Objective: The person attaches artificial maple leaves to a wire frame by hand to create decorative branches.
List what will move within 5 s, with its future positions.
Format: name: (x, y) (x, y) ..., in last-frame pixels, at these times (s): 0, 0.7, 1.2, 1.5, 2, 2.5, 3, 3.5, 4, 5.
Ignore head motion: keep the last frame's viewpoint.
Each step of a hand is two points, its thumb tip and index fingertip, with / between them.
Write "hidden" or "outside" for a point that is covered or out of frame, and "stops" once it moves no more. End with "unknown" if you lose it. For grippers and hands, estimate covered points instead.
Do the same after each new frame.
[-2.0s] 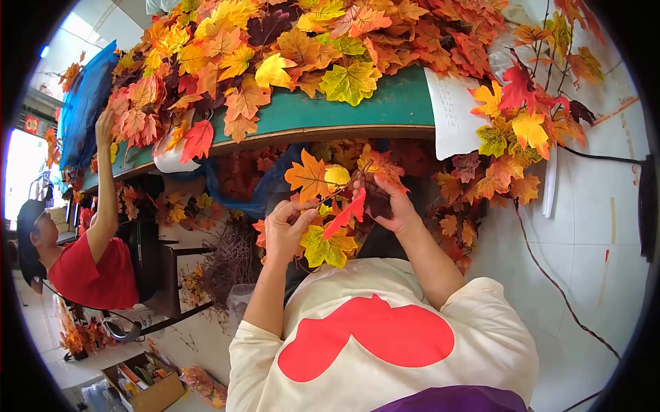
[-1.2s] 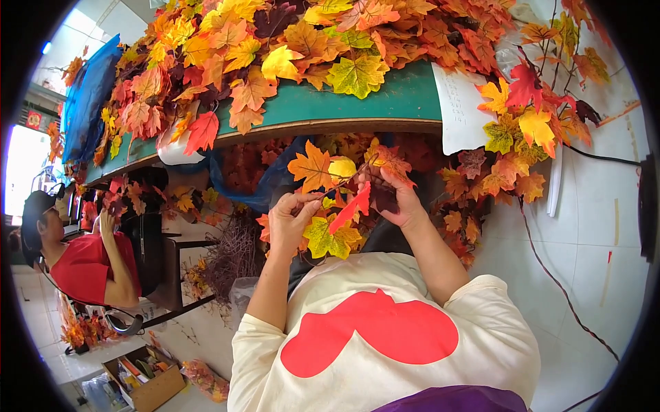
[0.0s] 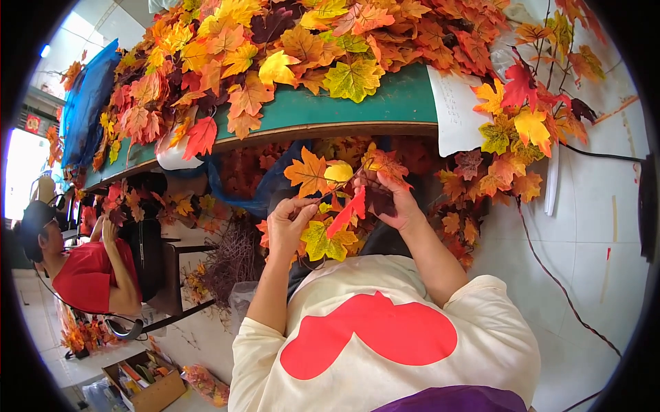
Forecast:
artificial maple leaf garland: (336, 198) (337, 201) (337, 202) (338, 204) (342, 202) (346, 202) (346, 210) (339, 210) (319, 209) (338, 208)
left hand: (314, 207)/(312, 202) (317, 203)/(314, 199) (318, 204)/(315, 200) (323, 205)/(320, 200) (319, 200)/(328, 190) (310, 207)/(317, 182) (315, 216)/(322, 188) (323, 223)/(329, 196) (308, 196)/(304, 171) (329, 183)/(328, 154)
right hand: (382, 173)/(362, 174) (386, 169)/(367, 169) (384, 170)/(366, 168) (377, 172)/(357, 170) (372, 169)/(363, 169) (380, 164)/(371, 167) (381, 161)/(376, 164) (380, 158)/(361, 164) (402, 187)/(391, 172) (337, 187)/(333, 190)

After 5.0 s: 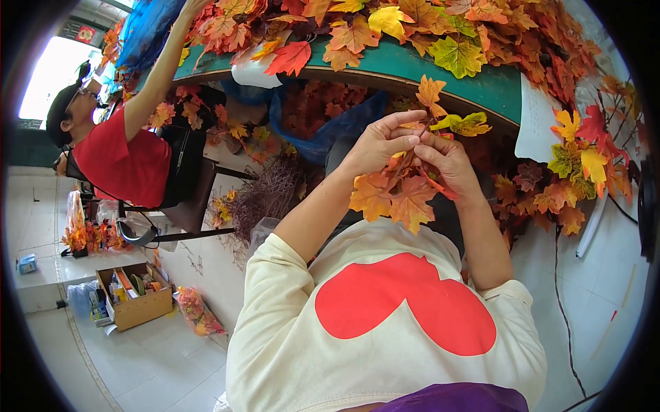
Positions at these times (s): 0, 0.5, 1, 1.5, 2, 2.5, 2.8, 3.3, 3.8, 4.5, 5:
artificial maple leaf garland: (415, 165) (424, 151) (424, 152) (421, 146) (436, 137) (438, 130) (437, 131) (425, 123) (414, 110) (396, 95) (401, 90)
loose orange-pink maple leaf sprig: hidden hidden hidden hidden hidden hidden hidden hidden (486, 5) outside (457, 129)
left hand: (416, 138)/(420, 113) (388, 178)/(404, 138) (379, 145)/(383, 133) (371, 135)/(365, 117) (377, 131)/(381, 127) (393, 130)/(409, 127) (406, 128)/(421, 136) (416, 113)/(421, 114) (406, 101)/(413, 100) (394, 84)/(405, 81) (412, 86)/(420, 83)
right hand: (420, 145)/(415, 147) (434, 137)/(434, 145) (446, 135)/(439, 140) (447, 127)/(445, 138) (458, 120)/(450, 121) (453, 111)/(445, 111) (454, 112)/(448, 111) (432, 125)/(417, 122) (518, 67)/(510, 67) outside (477, 103)/(481, 108)

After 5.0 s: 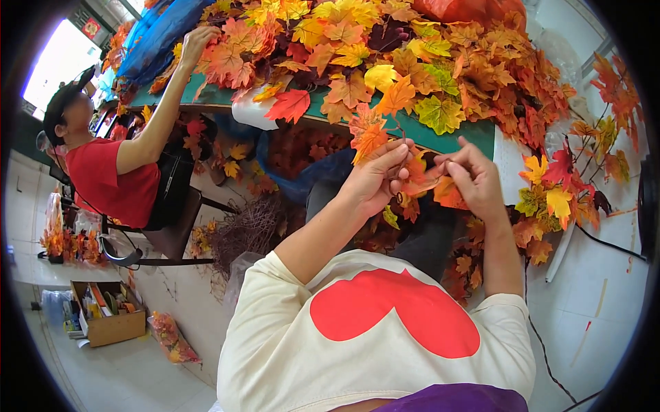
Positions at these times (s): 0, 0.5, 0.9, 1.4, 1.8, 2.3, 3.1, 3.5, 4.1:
artificial maple leaf garland: (390, 149) (389, 158) (391, 158) (393, 159) (394, 159) (386, 164) (553, 195) (561, 142) (549, 117)
loose orange-pink maple leaf sprig: (435, 185) (415, 200) (417, 200) (419, 202) (424, 191) (421, 144) hidden hidden hidden
left hand: (400, 146)/(406, 142) (404, 162)/(409, 158) (406, 162)/(411, 158) (408, 168)/(413, 165) (404, 156)/(409, 154) (386, 133)/(397, 137) (543, 223)/(552, 230) (526, 171)/(528, 134) (519, 143)/(524, 134)
right hand: (454, 161)/(456, 166) (422, 178)/(427, 176) (425, 178)/(430, 177) (422, 178)/(426, 179) (429, 160)/(426, 159) (419, 192)/(421, 185) (621, 158)/(620, 153) unknown

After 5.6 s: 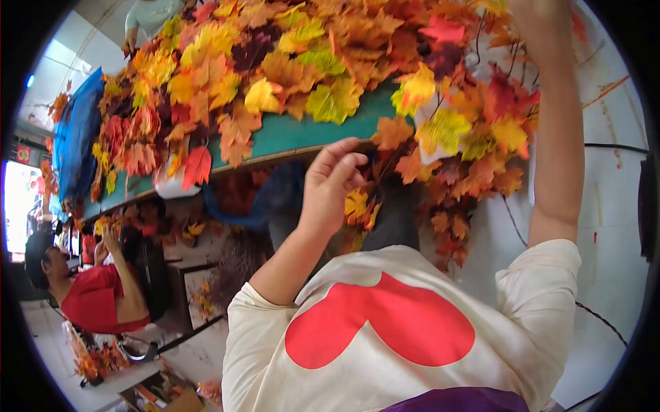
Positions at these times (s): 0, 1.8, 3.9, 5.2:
artificial maple leaf garland: hidden (493, 218) (477, 142) (477, 142)
left hand: (349, 160)/(351, 145) (513, 278)/(516, 272) (274, 281)/(274, 276) (323, 340)/(324, 332)

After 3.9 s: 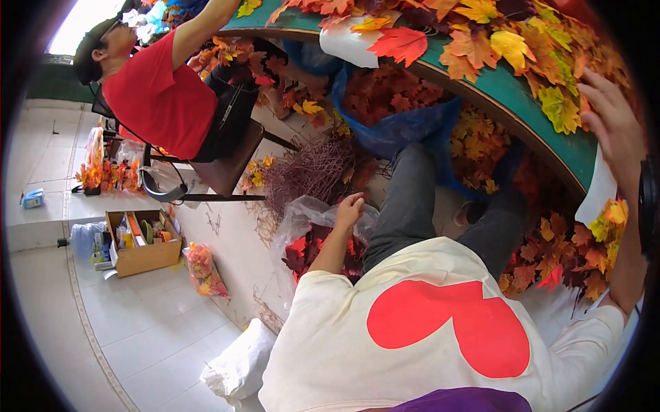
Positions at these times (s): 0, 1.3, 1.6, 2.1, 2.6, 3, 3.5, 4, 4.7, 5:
bunch of bare brown wire stems: hidden hidden hidden (316, 170) (322, 172) (343, 161) (324, 168) (377, 159) (420, 207) (420, 203)
left hand: (363, 198)/(363, 193) (356, 282)/(363, 275) (351, 281)/(358, 277) (329, 175)/(320, 167) (333, 181)/(331, 175) (346, 172)/(347, 166) (289, 163)/(296, 164) (313, 161)/(323, 166) (317, 199)/(318, 213) (205, 210)/(209, 217)
right hand: (598, 109)/(589, 84) (509, 295)/(514, 292) (505, 271)/(509, 268) (500, 249)/(504, 247) (504, 242)/(507, 240) (510, 260)/(512, 258) (382, 156)/(376, 138) (424, 146)/(410, 166) (513, 162)/(505, 171) (528, 171)/(514, 179)

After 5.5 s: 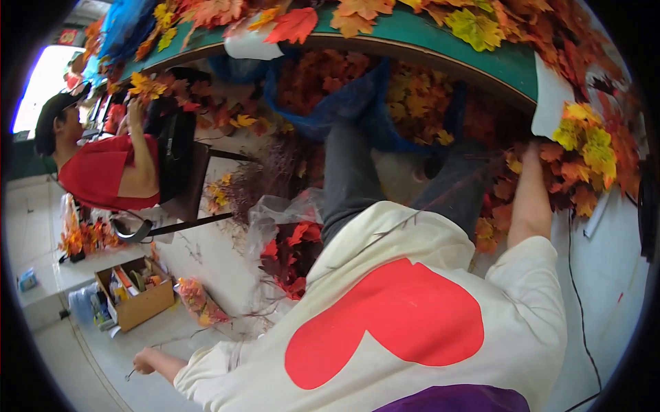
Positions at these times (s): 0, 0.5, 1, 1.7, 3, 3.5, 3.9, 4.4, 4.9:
bunch of bare brown wire stems: (412, 214) (454, 185) (418, 123) (396, 154) (429, 140) (373, 130) (427, 147) (409, 179) (413, 166)
left hand: (137, 358)/(137, 352) (243, 203)/(228, 185) (399, 107)/(410, 118) (384, 124)/(383, 128) (241, 182)/(240, 183) (347, 72)/(369, 73) (310, 152)/(314, 127) (323, 147)/(291, 161) (300, 152)/(295, 149)
right hand: (530, 134)/(523, 139) (486, 120)/(476, 122) (452, 126)/(441, 114) (413, 163)/(414, 166) (535, 77)/(523, 93) (361, 144)/(357, 152) (475, 128)/(453, 148) (525, 160)/(497, 181) (575, 163)/(557, 180)

